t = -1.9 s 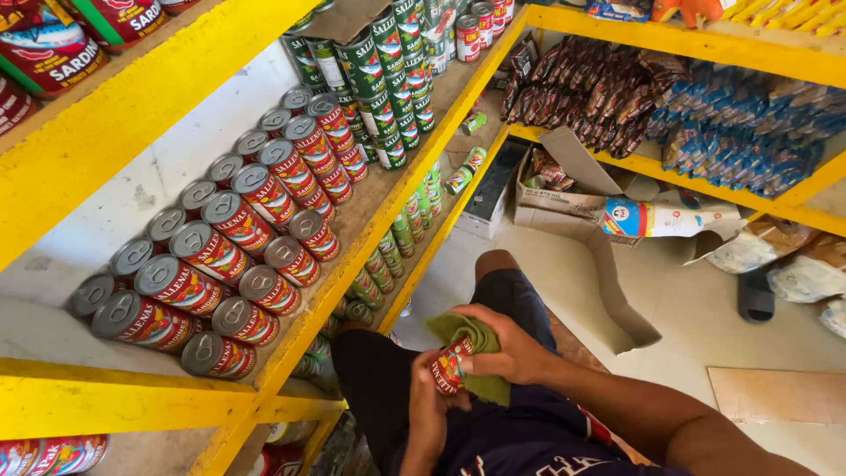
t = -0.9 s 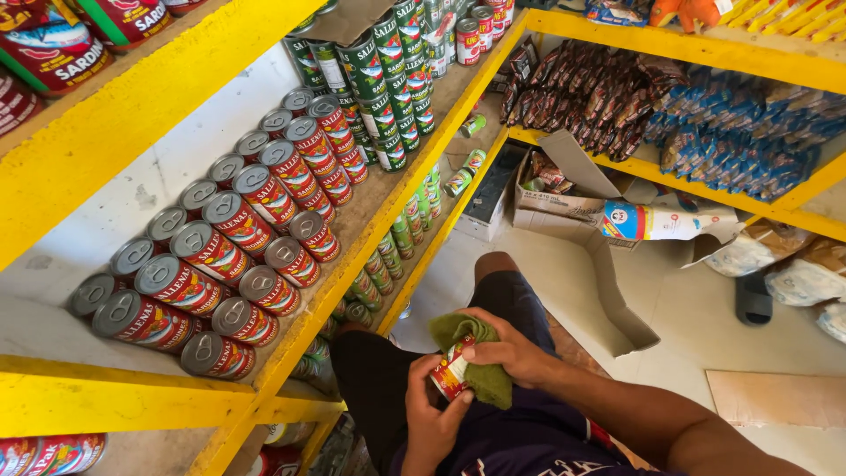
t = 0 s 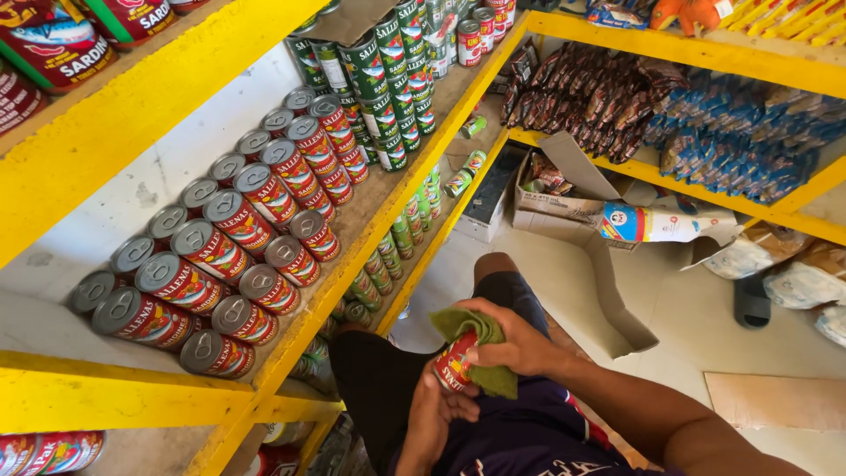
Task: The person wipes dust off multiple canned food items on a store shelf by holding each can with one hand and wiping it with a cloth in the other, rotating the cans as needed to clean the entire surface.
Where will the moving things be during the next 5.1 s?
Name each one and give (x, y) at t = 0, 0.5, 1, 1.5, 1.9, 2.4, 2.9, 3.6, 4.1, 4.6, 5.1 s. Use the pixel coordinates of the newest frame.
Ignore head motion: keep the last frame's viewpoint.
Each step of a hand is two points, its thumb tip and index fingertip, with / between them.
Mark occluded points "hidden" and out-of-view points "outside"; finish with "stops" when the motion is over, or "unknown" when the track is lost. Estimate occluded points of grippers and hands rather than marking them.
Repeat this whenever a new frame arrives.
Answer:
red sardine can: (457, 362) (463, 365) (457, 363) (465, 366) (460, 362) (471, 381) (424, 359) (452, 390) (434, 376) stops
green cloth: (480, 348) (482, 348) (482, 350) (484, 348) (481, 346) (482, 353) (449, 371) (467, 376) (453, 365) (447, 373) (449, 372)
left hand: (428, 374)/(453, 357) (473, 394)/(449, 357) (458, 389)/(447, 351) (478, 396)/(450, 357) (458, 385)/(453, 355) (451, 390)/(471, 367) (435, 381)/(427, 342) (414, 370)/(458, 381) (426, 385)/(429, 366) (390, 372)/(438, 370) (394, 370)/(440, 373)
right hand: (472, 357)/(452, 315) (473, 353)/(454, 318) (470, 355)/(452, 317) (472, 353)/(451, 320) (469, 354)/(450, 317) (475, 361)/(448, 327) (448, 397)/(438, 330) (471, 407)/(439, 351) (448, 381)/(435, 331) (442, 412)/(428, 342) (441, 404)/(428, 342)

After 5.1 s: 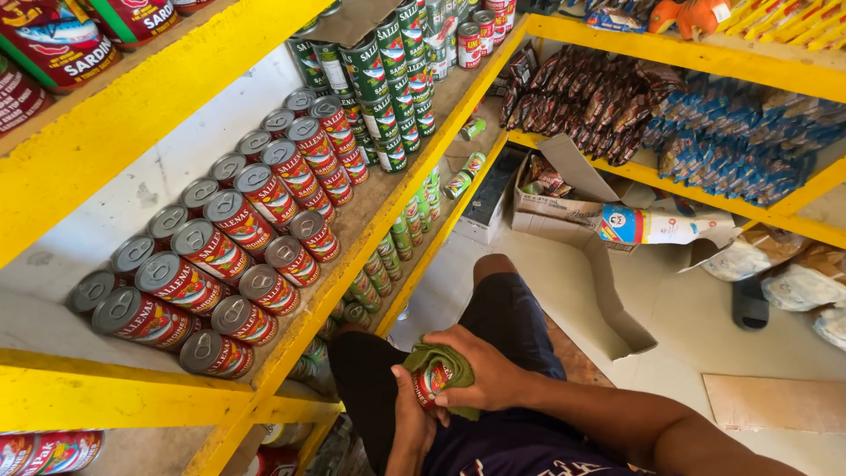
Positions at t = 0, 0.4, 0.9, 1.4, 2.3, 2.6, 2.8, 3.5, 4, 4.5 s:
red sardine can: (432, 381) (432, 380) (429, 383) (435, 374) (429, 384) (452, 379) (465, 373) (449, 364) (447, 377) (445, 360)
green cloth: (448, 370) (447, 370) (446, 370) (453, 363) (446, 363) (459, 352) (464, 333) (468, 347) (468, 361) (469, 345)
left hand: (393, 369)/(439, 372) (393, 367)/(437, 371) (390, 363)/(436, 369) (433, 389)/(424, 365) (407, 367)/(434, 366) (446, 373)/(450, 362) (462, 374)/(448, 344) (407, 352)/(446, 346) (410, 359)/(448, 356) (421, 362)/(428, 344)
right hand: (440, 402)/(427, 341) (439, 402)/(426, 341) (440, 406)/(428, 340) (447, 364)/(430, 334) (445, 395)/(420, 336) (449, 353)/(433, 329) (462, 325)/(448, 301) (465, 380)/(451, 319) (460, 387)/(446, 332) (460, 351)/(449, 314)

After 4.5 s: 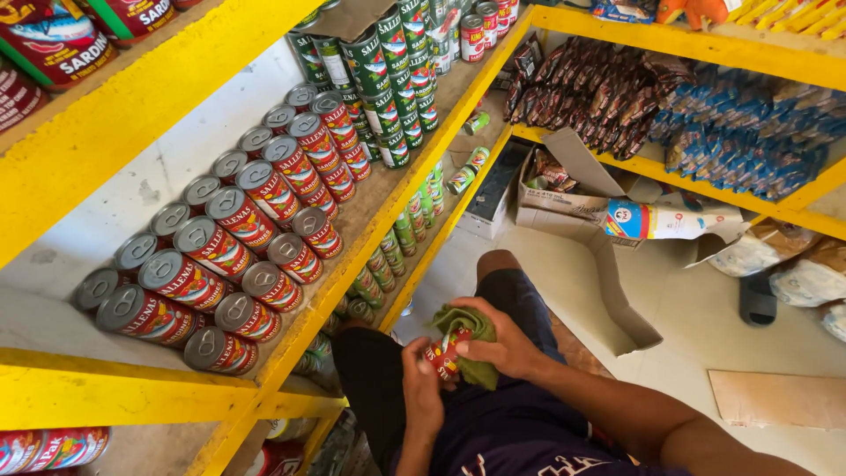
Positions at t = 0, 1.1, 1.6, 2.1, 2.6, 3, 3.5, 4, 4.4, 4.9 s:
red sardine can: (447, 356) (457, 348) (462, 367) (441, 371) (446, 364) (450, 355) (471, 372) (419, 360) (447, 370) (442, 360)
green cloth: (471, 341) (479, 331) (473, 343) (459, 351) (462, 342) (468, 339) (469, 334) (440, 353) (464, 359) (466, 348)
left hand: (422, 358)/(429, 340) (458, 373)/(443, 340) (438, 359)/(467, 358) (418, 353)/(446, 355) (430, 355)/(447, 342) (456, 362)/(446, 341) (454, 373)/(467, 346) (424, 358)/(428, 337) (428, 356)/(453, 361) (453, 371)/(436, 345)
right hand: (462, 347)/(451, 309) (472, 327)/(457, 300) (466, 348)/(442, 318) (459, 386)/(436, 316) (456, 353)/(441, 312) (460, 336)/(447, 310) (464, 330)/(449, 302) (433, 400)/(431, 338) (459, 384)/(443, 331) (456, 346)/(445, 318)

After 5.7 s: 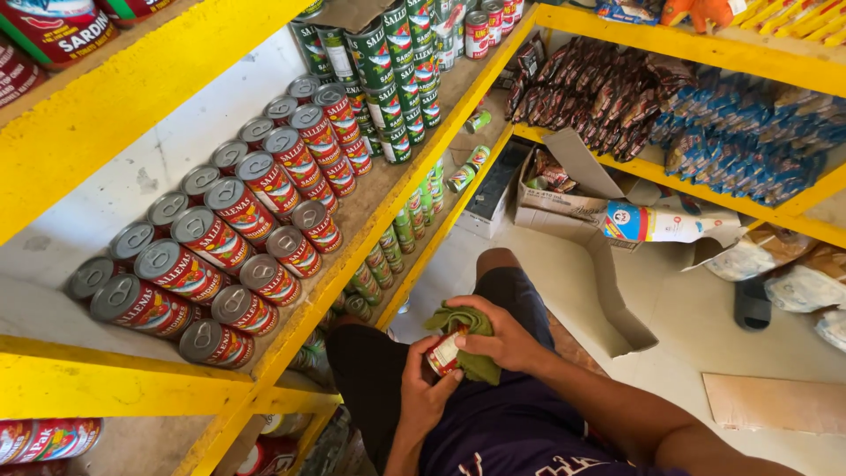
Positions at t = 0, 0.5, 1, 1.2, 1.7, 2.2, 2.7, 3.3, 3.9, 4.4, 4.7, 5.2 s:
red sardine can: (447, 353) (451, 346) (442, 361) (447, 352) (446, 351) (463, 373) (425, 354) (417, 357) (446, 370) (433, 358) (437, 371) (449, 347)
green cloth: (469, 338) (473, 334) (463, 348) (470, 338) (470, 340) (462, 335) (441, 348) (435, 352) (459, 362) (456, 348) (450, 364) (469, 335)
left hand: (459, 370)/(440, 337) (454, 364)/(445, 336) (419, 349)/(456, 355) (450, 360)/(446, 338) (424, 351)/(453, 343) (450, 365)/(457, 350) (423, 360)/(424, 332) (413, 351)/(422, 333) (421, 358)/(453, 364) (439, 358)/(432, 348) (421, 354)/(445, 363) (420, 350)/(453, 353)
right hand: (460, 341)/(447, 307) (463, 332)/(450, 305) (460, 371)/(438, 318) (458, 342)/(447, 310) (462, 348)/(447, 308) (455, 338)/(440, 307) (440, 388)/(437, 323) (433, 394)/(428, 335) (459, 391)/(438, 337) (448, 356)/(434, 320) (443, 396)/(427, 333) (461, 341)/(449, 304)

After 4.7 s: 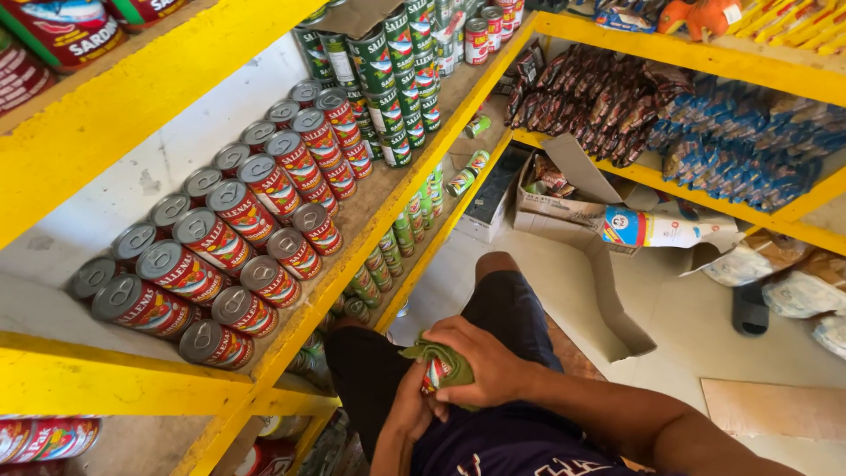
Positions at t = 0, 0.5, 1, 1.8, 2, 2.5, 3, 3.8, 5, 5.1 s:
red sardine can: (436, 373) (448, 349) (446, 355) (435, 362) (437, 362) (439, 353) (443, 350) (450, 371) stops
green cloth: (449, 365) (468, 336) (468, 336) (454, 347) (456, 349) (462, 344) (465, 341) (451, 348) (460, 354) (456, 358)
left hand: (420, 356)/(444, 365) (419, 352)/(452, 355) (453, 380)/(435, 340) (411, 355)/(444, 360) (413, 357)/(442, 353) (430, 361)/(433, 345) (447, 368)/(433, 342) (440, 378)/(452, 346) (418, 359)/(452, 368) (414, 357)/(458, 373)
right hand: (443, 397)/(427, 335) (461, 342)/(448, 306) (459, 338)/(446, 307) (453, 388)/(431, 319) (451, 387)/(432, 319) (455, 367)/(446, 303) (456, 354)/(443, 311) (450, 359)/(426, 312) (465, 388)/(439, 326) (463, 393)/(436, 329)

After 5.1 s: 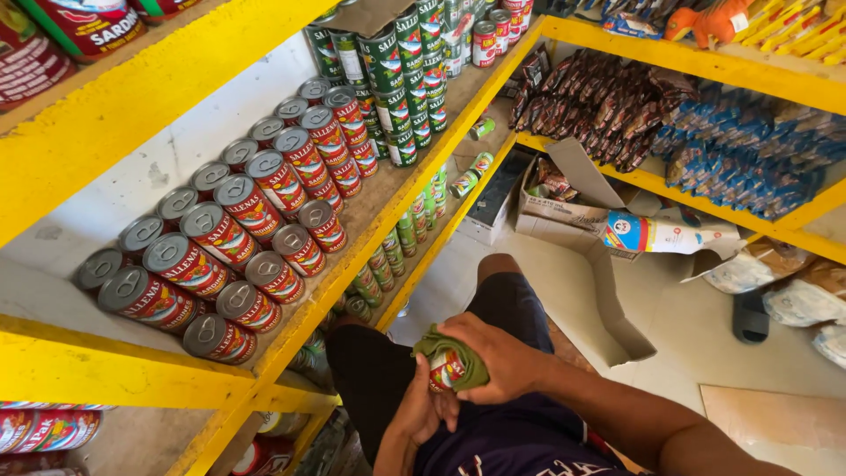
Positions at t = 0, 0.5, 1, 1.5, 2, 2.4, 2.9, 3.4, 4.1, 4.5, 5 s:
red sardine can: (446, 368) (440, 356) (449, 354) (453, 354) (450, 351) (447, 349) (445, 347) (440, 349) (437, 356) (445, 356) (438, 354)
green cloth: (459, 357) (460, 343) (466, 340) (472, 333) (470, 333) (470, 335) (470, 334) (464, 342) (461, 346) (467, 338) (461, 347)
left hand: (415, 356)/(459, 373) (456, 372)/(426, 344) (422, 352)/(447, 347) (465, 378)/(437, 350) (429, 354)/(447, 344) (448, 374)/(426, 338) (442, 369)/(421, 335) (417, 350)/(442, 344) (430, 354)/(429, 339) (453, 367)/(433, 340) (432, 359)/(419, 345)
right hand: (464, 393)/(439, 328) (452, 354)/(441, 313) (458, 370)/(447, 309) (467, 339)/(451, 309) (463, 353)/(453, 304) (463, 350)/(452, 305) (460, 350)/(450, 307) (453, 369)/(451, 314) (452, 368)/(445, 319) (466, 338)/(453, 315) (453, 367)/(448, 318)

